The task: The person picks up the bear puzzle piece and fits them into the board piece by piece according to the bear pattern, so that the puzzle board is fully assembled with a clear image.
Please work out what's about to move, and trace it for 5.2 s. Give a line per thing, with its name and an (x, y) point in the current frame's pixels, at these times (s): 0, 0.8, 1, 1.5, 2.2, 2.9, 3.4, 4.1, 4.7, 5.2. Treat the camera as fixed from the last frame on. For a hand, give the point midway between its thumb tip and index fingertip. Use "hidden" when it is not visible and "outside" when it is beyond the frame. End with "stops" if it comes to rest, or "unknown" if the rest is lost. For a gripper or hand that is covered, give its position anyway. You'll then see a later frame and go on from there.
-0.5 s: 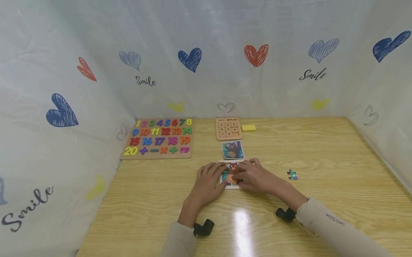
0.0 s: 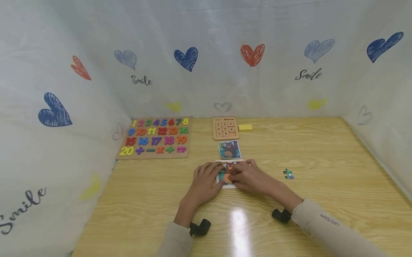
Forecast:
teal and brown jigsaw piece: (288, 174) (288, 174) (288, 174) (289, 174) (291, 173) (291, 174) (288, 173) (276, 171) (263, 173) (253, 176)
right hand: (230, 183) (229, 184) (232, 182) (257, 177) (283, 173) (290, 177) (287, 175) (276, 173) (263, 175) (253, 177)

